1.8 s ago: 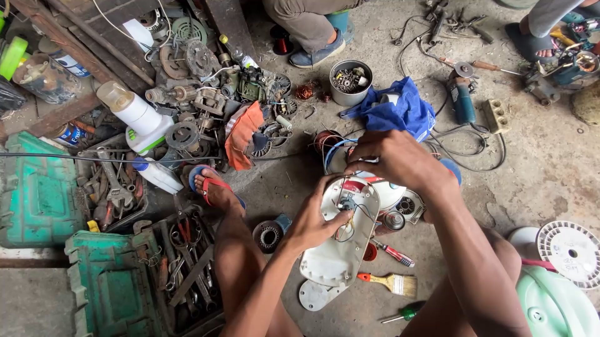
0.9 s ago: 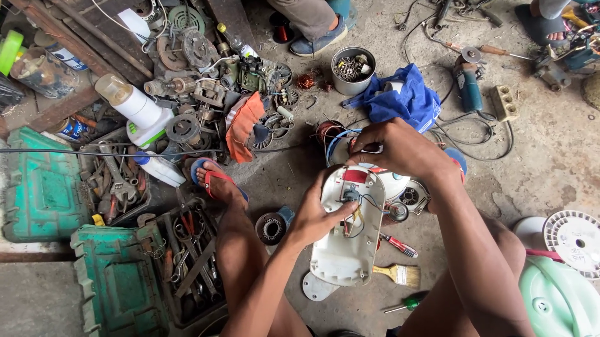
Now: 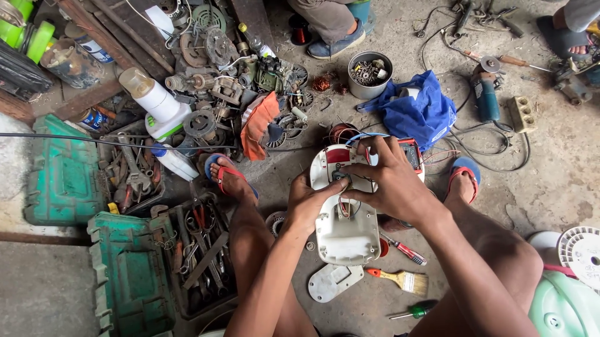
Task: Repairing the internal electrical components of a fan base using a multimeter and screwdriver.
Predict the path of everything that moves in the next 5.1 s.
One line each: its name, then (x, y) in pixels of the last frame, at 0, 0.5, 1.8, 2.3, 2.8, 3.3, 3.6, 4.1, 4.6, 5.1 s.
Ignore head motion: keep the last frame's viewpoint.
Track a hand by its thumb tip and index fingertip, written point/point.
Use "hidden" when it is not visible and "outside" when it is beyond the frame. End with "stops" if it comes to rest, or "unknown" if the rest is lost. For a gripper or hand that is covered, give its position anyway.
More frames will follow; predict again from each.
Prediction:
white plastic fan base housing: (344, 206) (346, 208) (328, 191) (328, 191) (331, 192) (330, 191) (328, 190) (327, 196) (335, 211) (339, 214)
left hand: (350, 185)/(338, 172) (347, 174)/(336, 178) (323, 156)/(312, 157) (325, 160)/(311, 159) (333, 162)/(316, 159) (327, 163)/(311, 162) (326, 161)/(310, 161) (331, 163)/(316, 164) (346, 183)/(333, 178) (353, 189)/(340, 180)
right hand: (345, 195)/(349, 174) (346, 190)/(346, 175) (348, 196)/(339, 186) (341, 206)/(329, 195) (329, 186)/(340, 169) (327, 192)/(338, 180) (331, 194)/(333, 181) (360, 176)/(360, 168) (372, 164)/(374, 154) (367, 158)/(369, 151)

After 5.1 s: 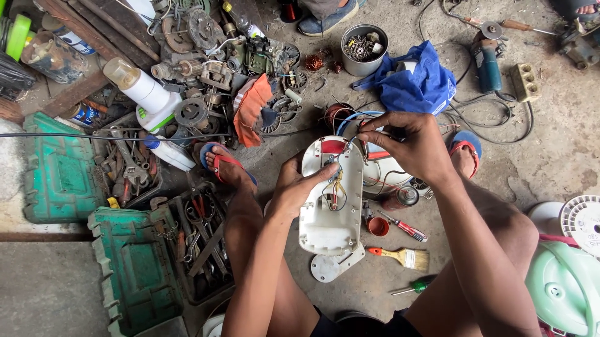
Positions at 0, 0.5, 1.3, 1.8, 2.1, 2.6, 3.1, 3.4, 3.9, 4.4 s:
white plastic fan base housing: (331, 196) (334, 199) (334, 194) (334, 192) (332, 190) (334, 188) (336, 185) (338, 185) (341, 180) (341, 180)
left hand: (345, 170)/(332, 161) (347, 174)/(334, 165) (343, 167)/(331, 157) (331, 165)/(330, 155) (329, 163)/(327, 155) (338, 177)/(328, 147) (353, 175)/(329, 142) (356, 174)/(329, 142) (356, 173)/(324, 140) (357, 173)/(323, 141)
right hand: (358, 137)/(360, 129) (367, 132)/(368, 125) (364, 180)/(358, 176) (386, 131)/(381, 122) (372, 168)/(364, 156) (377, 168)/(363, 154) (362, 162)/(368, 160) (365, 160)/(364, 155) stops

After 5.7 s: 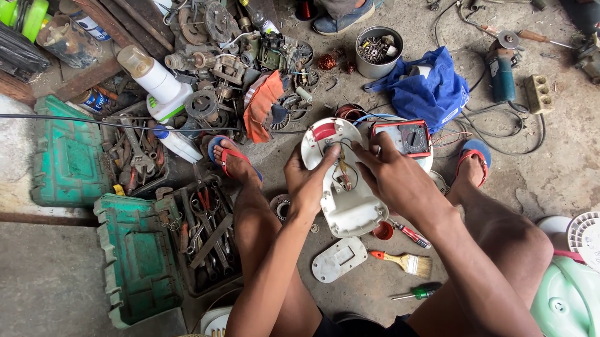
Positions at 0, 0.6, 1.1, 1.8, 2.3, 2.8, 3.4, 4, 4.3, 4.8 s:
white plastic fan base housing: (344, 180) (341, 182) (344, 184) (344, 184) (323, 183) (307, 191) (327, 194) (330, 195) (333, 194) (340, 199)
paintbrush with orange-tipped handle: (402, 261) (402, 261) (402, 261) (402, 261) (402, 261) (402, 261) (402, 261) (402, 261) (390, 266) (399, 277)
left hand: (346, 149)/(326, 142) (345, 152)/(329, 145) (352, 156)/(335, 144) (336, 160)/(335, 152) (308, 159)/(306, 152) (302, 162)/(292, 158) (325, 166)/(313, 162) (328, 169)/(316, 162) (330, 167)/(317, 156) (349, 161)/(331, 134)
right hand: (362, 165)/(356, 153) (340, 161)/(337, 144) (339, 169)/(341, 152) (342, 177)/(341, 155) (398, 165)/(398, 158) (393, 271)/(394, 257) (380, 251)/(384, 247) (387, 257)/(387, 257) (389, 253)/(384, 257) (372, 169)/(369, 161)

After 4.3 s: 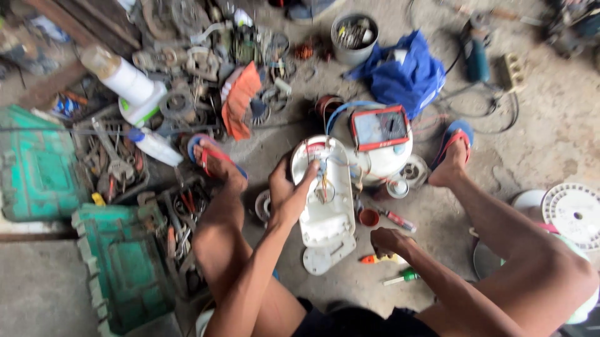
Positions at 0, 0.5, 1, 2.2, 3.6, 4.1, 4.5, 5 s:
white plastic fan base housing: (323, 192) (331, 196) (338, 197) (340, 197) (340, 201) (340, 197) stops
left hand: (319, 165)/(305, 154) (337, 158)/(318, 131) (340, 161)/(324, 136) (341, 169)/(323, 135) (354, 182)/(334, 144) (353, 179)/(332, 142) (348, 178)/(329, 142) (348, 177)/(330, 140)
right hand: (383, 244)/(377, 248) (361, 166)/(357, 157) (348, 158)/(345, 152) (353, 165)/(352, 167) (353, 167)/(346, 168) (351, 164)/(349, 162) (346, 165)/(346, 162) (341, 165)/(346, 162)

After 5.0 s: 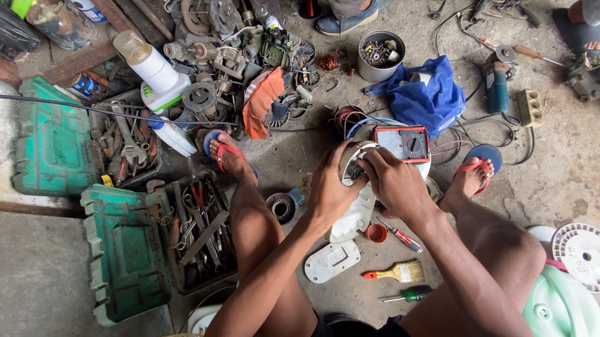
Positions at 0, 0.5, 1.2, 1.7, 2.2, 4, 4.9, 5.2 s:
white plastic fan base housing: (354, 194) (357, 192) (359, 186) (358, 185) (357, 186) (352, 188) (345, 178) (340, 171)
left hand: (367, 177)/(353, 138) (367, 174)/(355, 136) (363, 174)/(353, 132) (366, 173)/(353, 132) (363, 174)/(352, 132) (360, 174)/(351, 133) (355, 159)/(332, 124) (350, 151)/(324, 121)

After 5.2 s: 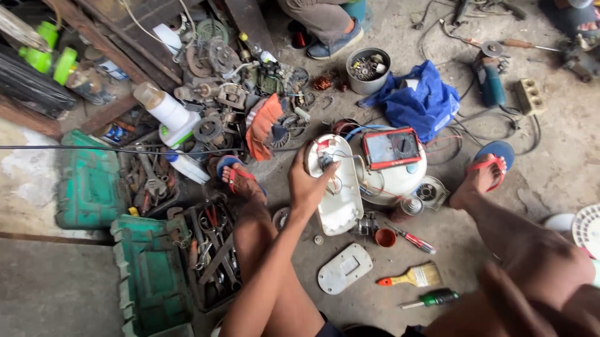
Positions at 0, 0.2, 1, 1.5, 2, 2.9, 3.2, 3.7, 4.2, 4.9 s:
white plastic fan base housing: (335, 185) (338, 185) (326, 180) (325, 175) (325, 179) (327, 176) (318, 175) (346, 182) (350, 195) (341, 195)
green-handled screwdriver: (427, 300) (427, 300) (427, 300) (427, 300) (443, 282) (418, 279) (405, 251) (404, 258) stops
left hand: (340, 166)/(314, 143) (332, 164)/(321, 149) (328, 166)/(305, 141) (329, 157)/(304, 137) (328, 158)/(303, 141) (330, 148)/(305, 131) (303, 146)/(300, 139) (334, 149)/(317, 144) (342, 163)/(313, 153) (331, 164)/(305, 162)
right hand: (487, 309)/(479, 233) (445, 224)/(453, 212) (393, 255)/(395, 249) (390, 287)/(389, 288) (407, 276)/(410, 262) (394, 262)/(399, 261) (404, 227)/(406, 227) (427, 188)/(426, 186) (355, 188)/(349, 181) (335, 193)/(335, 192)

